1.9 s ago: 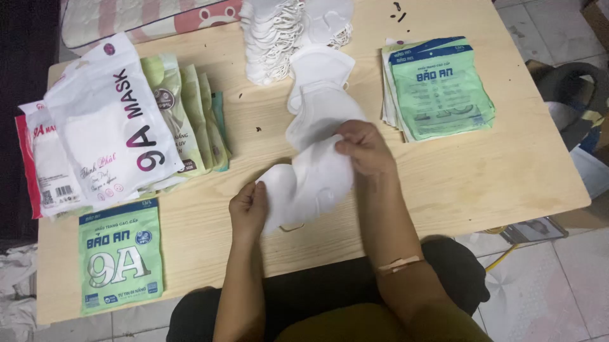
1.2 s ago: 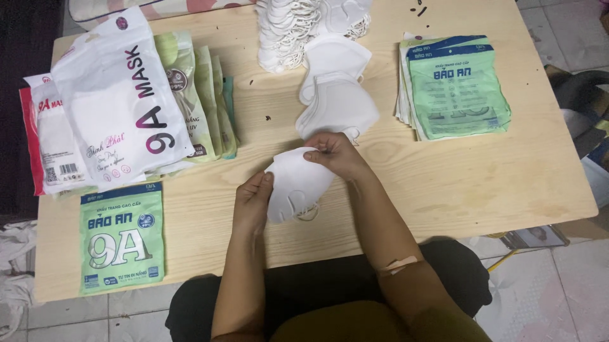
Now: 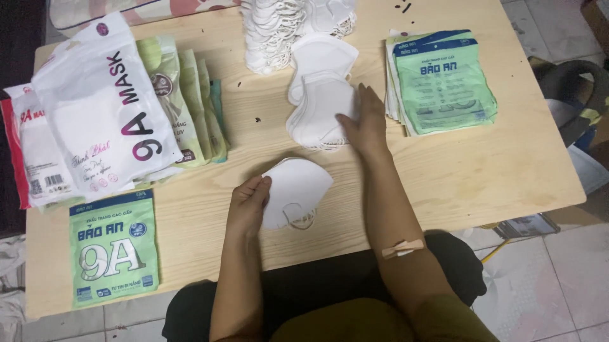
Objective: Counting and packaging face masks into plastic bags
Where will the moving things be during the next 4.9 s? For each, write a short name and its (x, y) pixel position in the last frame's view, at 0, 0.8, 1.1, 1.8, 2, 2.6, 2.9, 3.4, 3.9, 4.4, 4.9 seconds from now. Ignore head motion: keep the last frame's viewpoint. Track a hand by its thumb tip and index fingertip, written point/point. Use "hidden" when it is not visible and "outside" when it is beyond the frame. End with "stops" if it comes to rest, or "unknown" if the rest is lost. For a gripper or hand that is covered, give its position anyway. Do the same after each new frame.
stack of white face masks: (295, 193) (285, 189) (286, 187) (303, 182) (296, 184) (291, 184) (289, 182) (288, 185) stops
white folded face mask: (324, 112) (291, 181) (289, 184) hidden hidden hidden hidden hidden hidden hidden hidden
white folded face mask: hidden (324, 107) (324, 107) (324, 107) (329, 113) (328, 118) (295, 174) (291, 182) (294, 180) hidden hidden
left hand: (264, 182)/(270, 180) (255, 179)/(261, 177) (260, 174)/(266, 171) (285, 169)/(290, 176) (274, 175)/(277, 182) (268, 178)/(272, 181) (258, 176)/(261, 179) (261, 172)/(268, 171) (260, 173)/(266, 172) (262, 177)/(266, 176) (265, 179)/(268, 174)
right hand: (338, 115)/(361, 85) (302, 157)/(303, 147) (296, 162)/(297, 153) (330, 114)/(353, 83) (344, 106)/(349, 97) (350, 102)/(356, 95) (308, 141)/(306, 133) (300, 151)/(300, 145) (305, 146)/(306, 141) (326, 115)/(334, 107) (330, 125)/(349, 97)

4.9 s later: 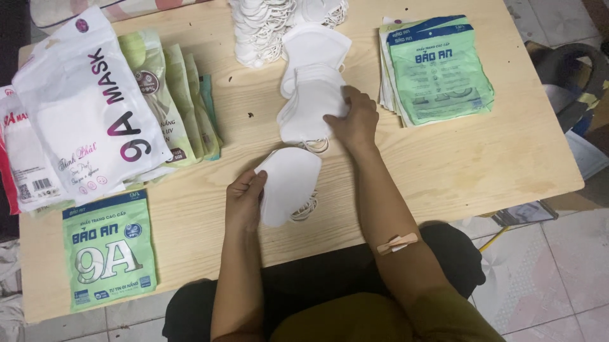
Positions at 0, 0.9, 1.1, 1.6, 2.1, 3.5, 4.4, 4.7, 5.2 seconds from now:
white folded face mask: (312, 110) (291, 170) (289, 176) (288, 182) (295, 178) hidden hidden hidden hidden
white folded face mask: hidden (312, 100) (312, 100) (312, 100) (312, 100) (320, 100) (293, 156) (296, 164) (292, 172)
left hand: (263, 176)/(265, 172) (255, 176)/(259, 172) (255, 175)/(260, 173) (261, 174)/(264, 169) (254, 175)/(260, 171) (279, 171)/(278, 161) (261, 166)/(254, 186) (257, 167)/(264, 172) (254, 165)/(265, 164)
right hand: (327, 119)/(345, 89) (304, 144)/(299, 129) (301, 149)/(295, 136) (298, 155)/(291, 144) (303, 138)/(301, 132) (344, 96)/(347, 87) (310, 132)/(311, 125) (310, 140)/(308, 128) (303, 147)/(302, 135)

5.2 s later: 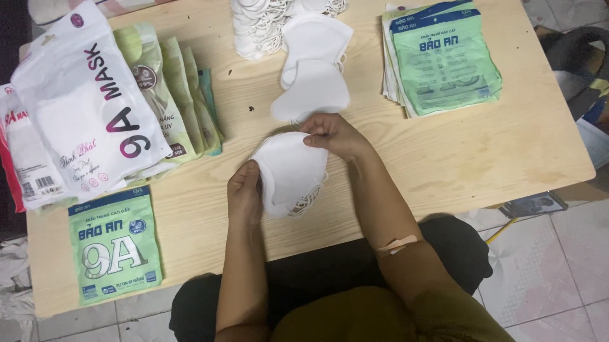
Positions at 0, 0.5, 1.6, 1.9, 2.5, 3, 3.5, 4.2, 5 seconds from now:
stack of white face masks: (288, 175) (282, 180) (262, 161) (276, 165) (288, 175) (285, 182) (285, 174) (286, 175) (291, 177)
white folded face mask: (314, 92) (306, 140) hidden hidden hidden hidden hidden hidden hidden
white folded face mask: hidden hidden (314, 91) (314, 91) (305, 97) (299, 142) (287, 171) (289, 172) hidden
left hand: (254, 161)/(264, 160) (251, 164)/(260, 167) (235, 163)/(242, 160) (244, 164)/(249, 164) (260, 166)/(263, 162) (256, 164)/(260, 161) (252, 162)/(258, 155) (253, 161)/(259, 156) (263, 165)/(266, 162)
right hand: (303, 142)/(301, 130) (319, 114)/(322, 108) (278, 194)/(277, 193) (305, 140)/(304, 140) (330, 98)/(339, 90) (318, 119)/(315, 101) (303, 144)/(302, 133) (303, 140)/(303, 139) (325, 95)/(345, 68)

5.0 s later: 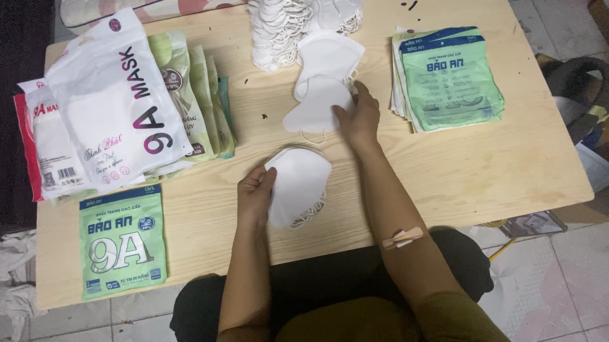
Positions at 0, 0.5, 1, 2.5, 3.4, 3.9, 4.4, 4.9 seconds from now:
white folded face mask: (319, 106) (311, 156) hidden hidden hidden hidden hidden hidden
white folded face mask: (330, 57) (330, 57) (330, 57) (320, 91) (323, 96) (331, 139) (303, 180) (301, 180)
right hand: (335, 108)/(356, 84) (322, 128)/(321, 117) (309, 139)/(311, 131) (337, 104)/(356, 71) (352, 88)/(355, 83) (355, 125)/(356, 108) (319, 160)/(320, 152) (318, 158)/(318, 149)

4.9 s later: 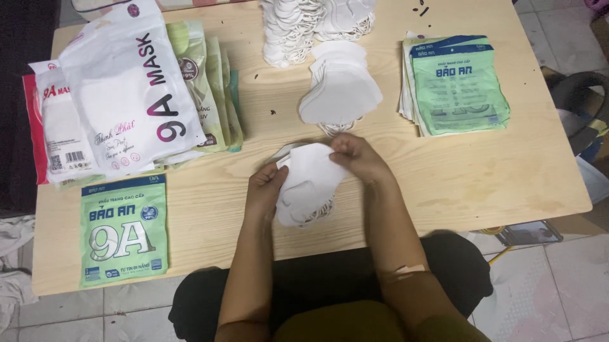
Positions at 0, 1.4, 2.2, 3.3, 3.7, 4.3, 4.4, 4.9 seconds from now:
white folded face mask: (341, 94) (341, 94) (322, 166) hidden hidden hidden hidden hidden
white folded face mask: hidden hidden (343, 90) (335, 92) (347, 91) (314, 180) (314, 179) hidden
left hand: (283, 170)/(286, 167) (292, 169)/(292, 164) (291, 166)/(291, 161) (297, 173)/(303, 163) (294, 173)/(299, 164) (292, 164)/(295, 170) (294, 166)/(296, 168) (298, 166)/(298, 160)
right hand: (330, 156)/(330, 147) (344, 115)/(347, 112) (341, 141)/(342, 136) (354, 99)/(369, 83) (377, 89)/(377, 89) (332, 159)/(333, 159) (329, 155)/(331, 151) (350, 99)/(373, 73)

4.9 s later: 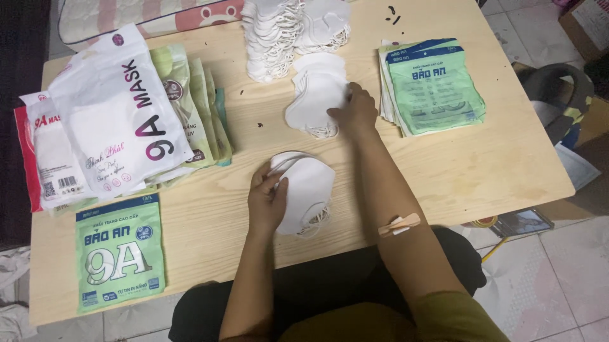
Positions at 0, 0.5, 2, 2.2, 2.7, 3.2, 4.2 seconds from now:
white folded face mask: (317, 102) (322, 96) (311, 165) (299, 179) hidden hidden hidden
left hand: (286, 179)/(285, 173) (269, 177)/(275, 175) (259, 177)/(269, 179) (262, 170)/(275, 172) (267, 175)/(276, 171) (273, 179)/(282, 176) (270, 177)/(277, 177)
right hand: (332, 110)/(352, 84) (343, 93)/(349, 86) (331, 136)/(329, 133) (311, 145)/(310, 146) (337, 107)/(345, 102) (344, 90)/(347, 88) (331, 111)/(334, 111)

